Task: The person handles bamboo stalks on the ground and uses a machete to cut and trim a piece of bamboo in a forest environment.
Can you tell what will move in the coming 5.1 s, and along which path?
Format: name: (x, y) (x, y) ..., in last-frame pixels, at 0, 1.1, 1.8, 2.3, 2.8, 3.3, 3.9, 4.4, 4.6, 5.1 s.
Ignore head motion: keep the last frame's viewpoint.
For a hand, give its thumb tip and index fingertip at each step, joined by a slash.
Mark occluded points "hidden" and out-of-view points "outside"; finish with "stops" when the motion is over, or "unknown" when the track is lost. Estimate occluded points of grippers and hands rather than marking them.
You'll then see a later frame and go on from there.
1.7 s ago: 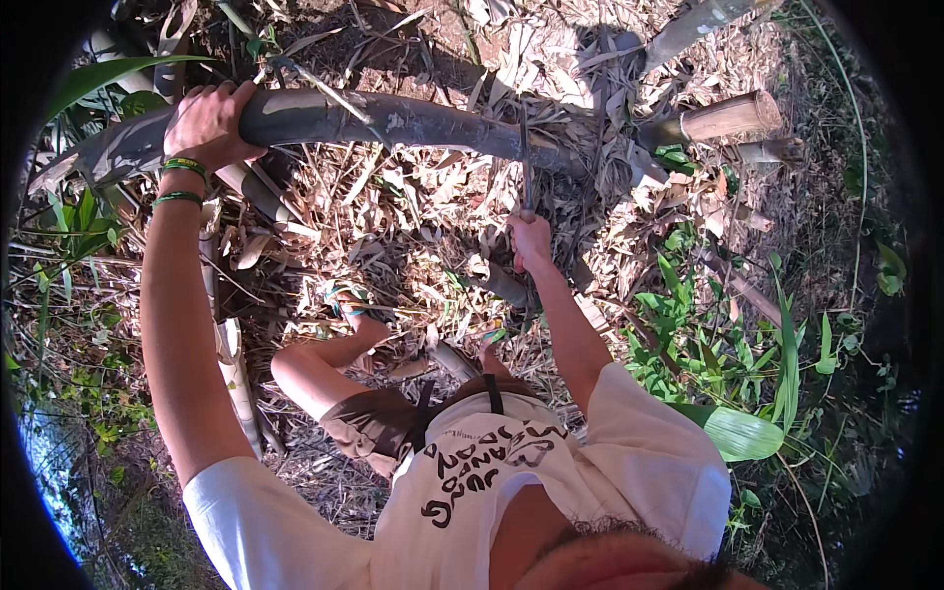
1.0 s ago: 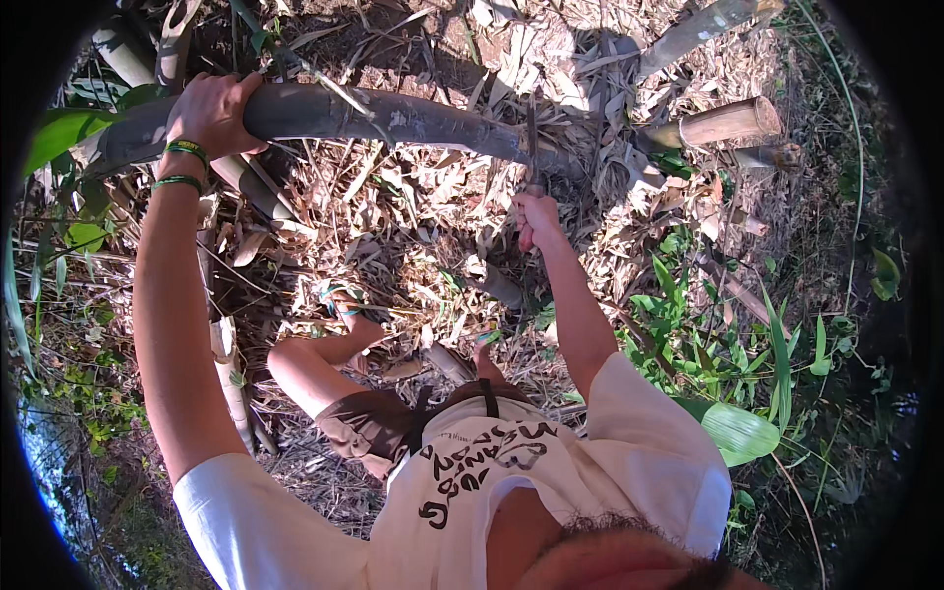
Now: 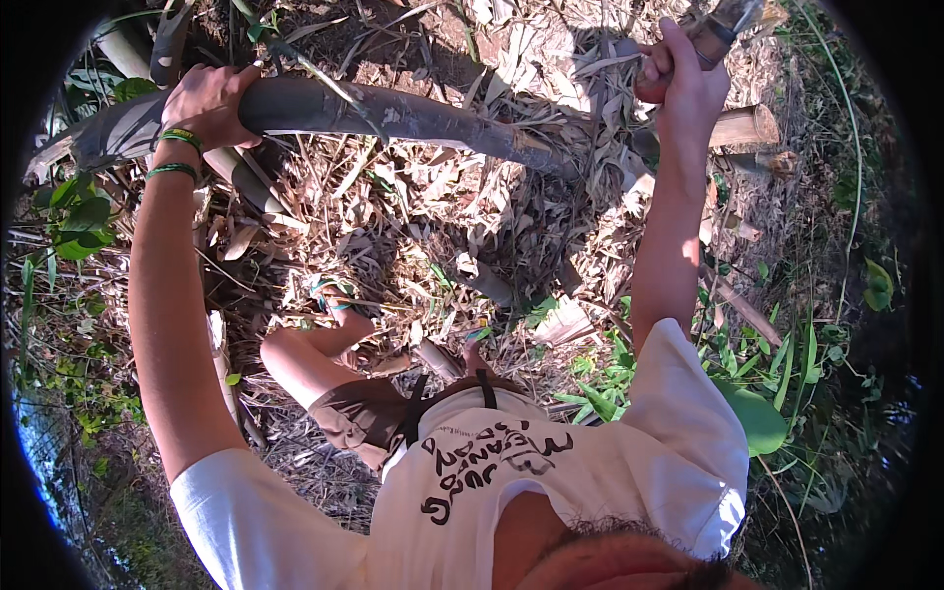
machete with wooden handle: (736, 12) (544, 166) (513, 184) (854, 98) (536, 148) (525, 173) (813, 193) (609, 67) (754, 220) (617, 59)
left hand: (243, 136)/(252, 70) (243, 143)/(244, 80) (248, 138)/(245, 66) (261, 134)/(258, 60) (255, 137)/(251, 70) (259, 132)/(262, 62) (258, 136)/(261, 66) (254, 139)/(256, 68) (253, 139)/(256, 70) (262, 133)/(246, 61)
right hand: (655, 40)/(662, 57) (496, 206)/(502, 211) (490, 224)/(492, 230) (749, 50)/(758, 74) (525, 184)/(527, 190) (513, 194)/(515, 200) (681, 105)/(685, 121) (591, 145)/(600, 147) (659, 137)/(662, 150) (589, 125)/(600, 131)

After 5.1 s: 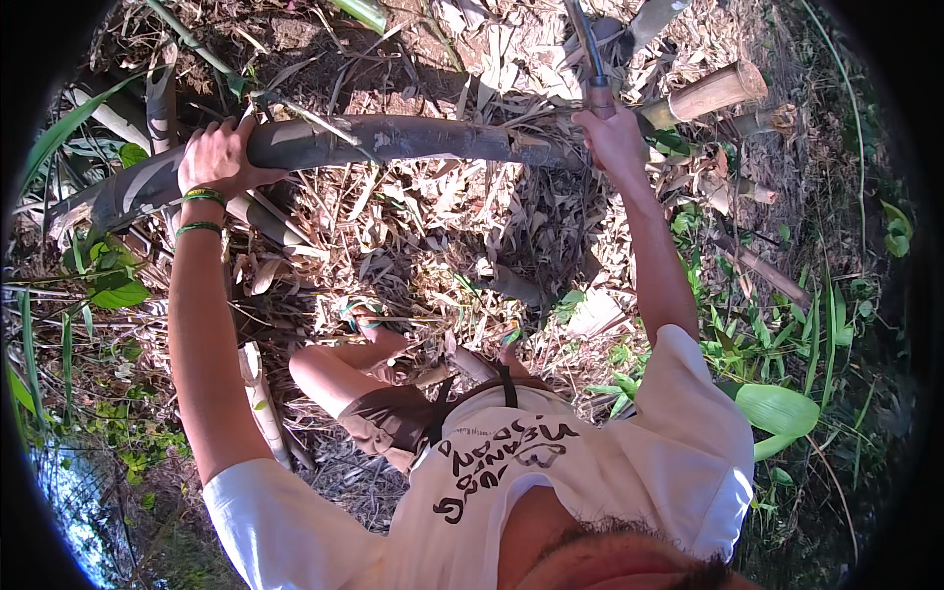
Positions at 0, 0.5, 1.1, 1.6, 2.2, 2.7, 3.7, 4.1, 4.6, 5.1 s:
machete with wooden handle: (588, 47) (521, 171) (516, 177) (709, 36) (541, 169) (515, 186) (521, 192) (816, 80) (544, 152) (513, 184)
left hand: (273, 174)/(247, 112) (284, 172)/(256, 119) (288, 163)/(266, 105) (278, 171)/(255, 116) (289, 158)/(262, 108) (293, 163)/(266, 112) (297, 141)/(257, 118) (285, 113)/(252, 119) (279, 101)/(252, 107) (274, 108)/(243, 117)
right hand: (576, 117)/(589, 121) (501, 220)/(506, 226) (528, 210)/(532, 213) (651, 50)/(652, 72) (533, 206)/(540, 209) (501, 237)/(503, 239) (509, 236)/(514, 240) (715, 40)/(712, 56) (532, 185)/(540, 189) (502, 233)/(508, 233)

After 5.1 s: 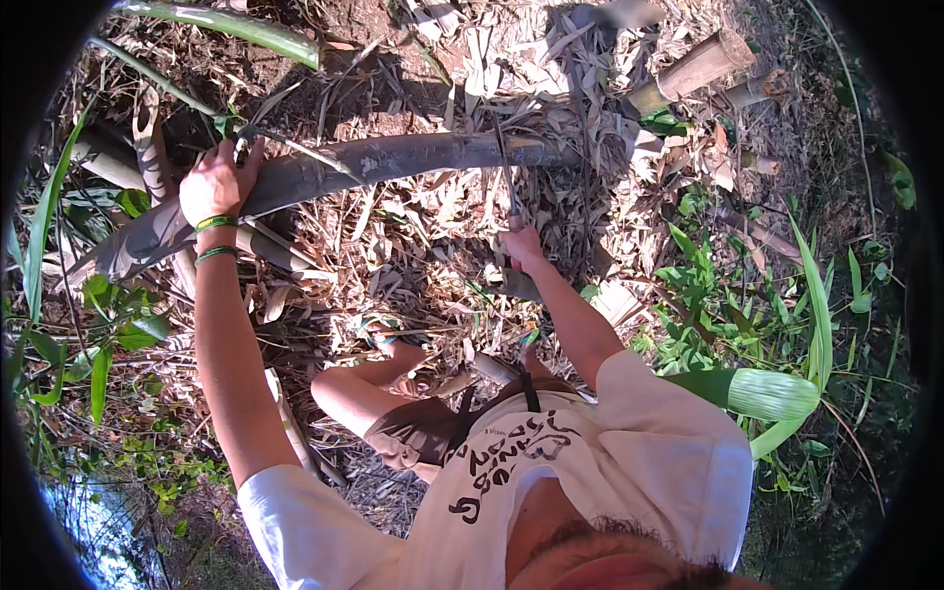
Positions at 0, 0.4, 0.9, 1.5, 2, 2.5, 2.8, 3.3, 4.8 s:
machete with wooden handle: (509, 183) (543, 28) (504, 172) (531, 195) (572, 195) (539, 163) (527, 173) (530, 167) (523, 176)
left hand: (255, 143)/(226, 156) (284, 157)/(246, 163) (278, 161)/(243, 162) (279, 151)/(248, 155) (279, 150)/(247, 159) (290, 140)/(258, 144) (281, 148)/(253, 156) (284, 143)/(255, 147) (283, 141)/(255, 150)
right hand: (504, 234)/(511, 233) (530, 79)/(541, 93) (495, 225)/(501, 229) (514, 235)/(520, 246) (576, 227)/(592, 243) (525, 197)/(533, 202) (522, 215)/(530, 218) (536, 182)/(541, 193) (511, 214)/(512, 219)

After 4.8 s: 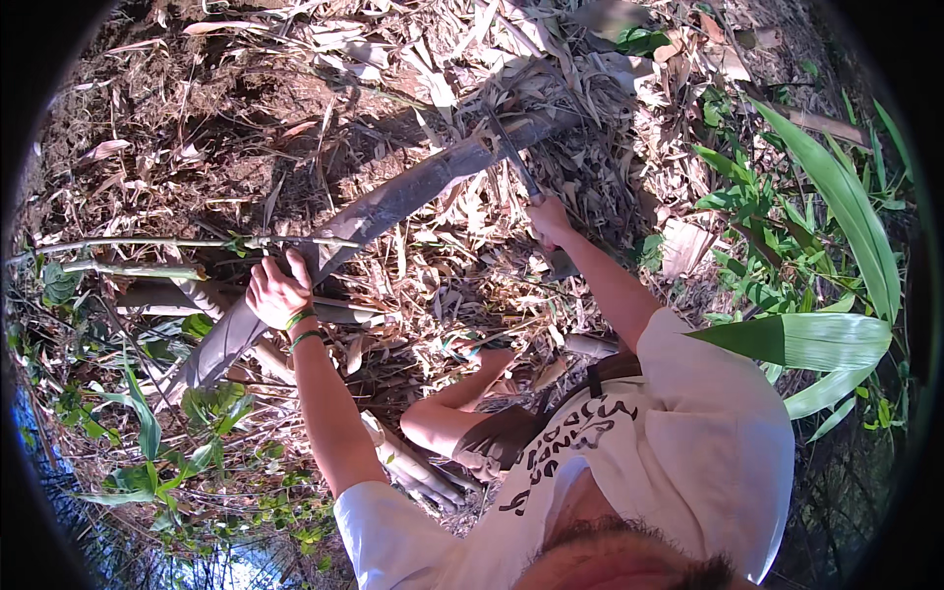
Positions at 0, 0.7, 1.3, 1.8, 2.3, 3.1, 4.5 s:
machete with wooden handle: (519, 167) (504, 172) outside (525, 85) (508, 163) (497, 122) (515, 169)
right hand: (525, 207)/(529, 211) (517, 213)/(518, 223) outside/(615, 30) (532, 146)/(548, 152) (516, 211)/(524, 210) (514, 173)/(530, 174) (526, 207)/(535, 209)

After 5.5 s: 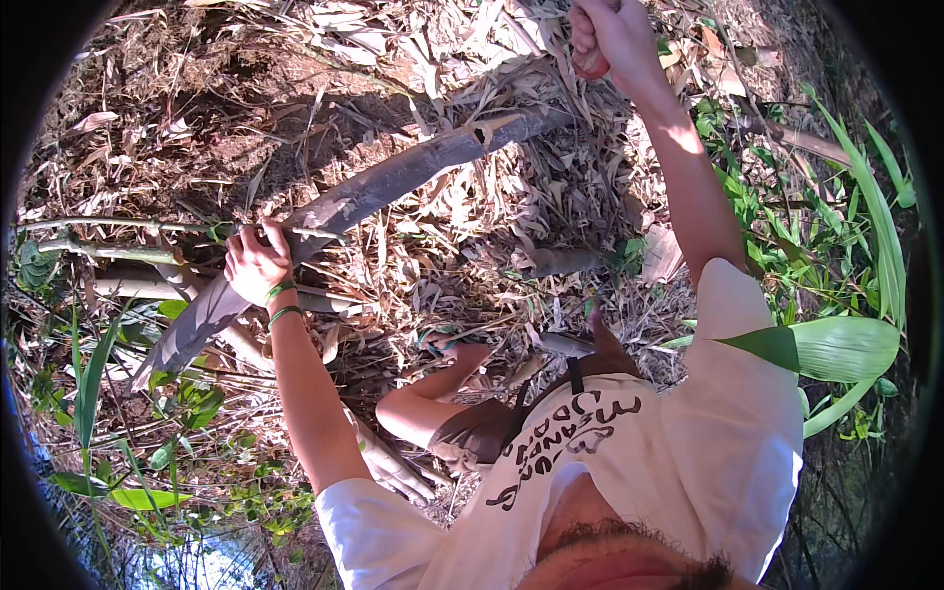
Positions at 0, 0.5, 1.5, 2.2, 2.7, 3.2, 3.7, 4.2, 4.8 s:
machete with wooden handle: (509, 169) (508, 173) (487, 55) (515, 106) (508, 157) (504, 130) (499, 99) (517, 158) outside
left hand: (265, 218)/(252, 235) (269, 217)/(259, 235) (261, 215)/(255, 237) (263, 203)/(258, 226) (270, 193)/(266, 217) (268, 203)/(262, 230) (270, 187)/(263, 214) (283, 170)/(275, 201) (271, 193)/(264, 225)
right hand: outside/(582, 23) (515, 219)/(527, 223) (504, 110)/(526, 124) (526, 156)/(541, 170) (513, 201)/(517, 207) outside (513, 138)/(522, 146) (522, 204)/(527, 204) outside/(534, 31)

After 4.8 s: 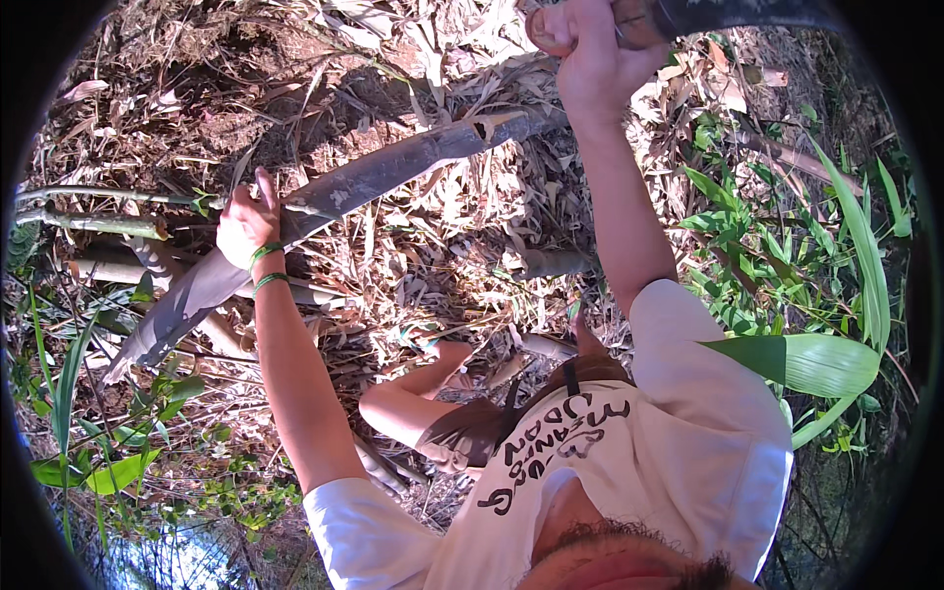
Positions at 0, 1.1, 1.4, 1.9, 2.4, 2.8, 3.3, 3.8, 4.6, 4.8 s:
machete with wooden handle: (730, 12) (501, 174) (581, 237) (639, 266) (600, 232) (531, 145) (565, 183) (590, 222) (532, 179) outside
left hand: (263, 168)/(253, 202) (269, 156)/(246, 185) (289, 136)/(247, 160) (394, 134)/(339, 148) (411, 195)/(366, 127) (368, 175)/(363, 153) (453, 185)/(421, 139) (242, 276)/(174, 257) (259, 250)/(246, 193) (257, 258)/(244, 204)
right hand: outside/(581, 26) (499, 223)/(507, 230) (579, 295)/(589, 298) (633, 316)/(639, 321) (602, 285)/(609, 291) (519, 198)/(523, 205) (568, 225)/(580, 233) (601, 272)/(615, 283) (527, 223)/(537, 233) (551, 40)/(563, 63)

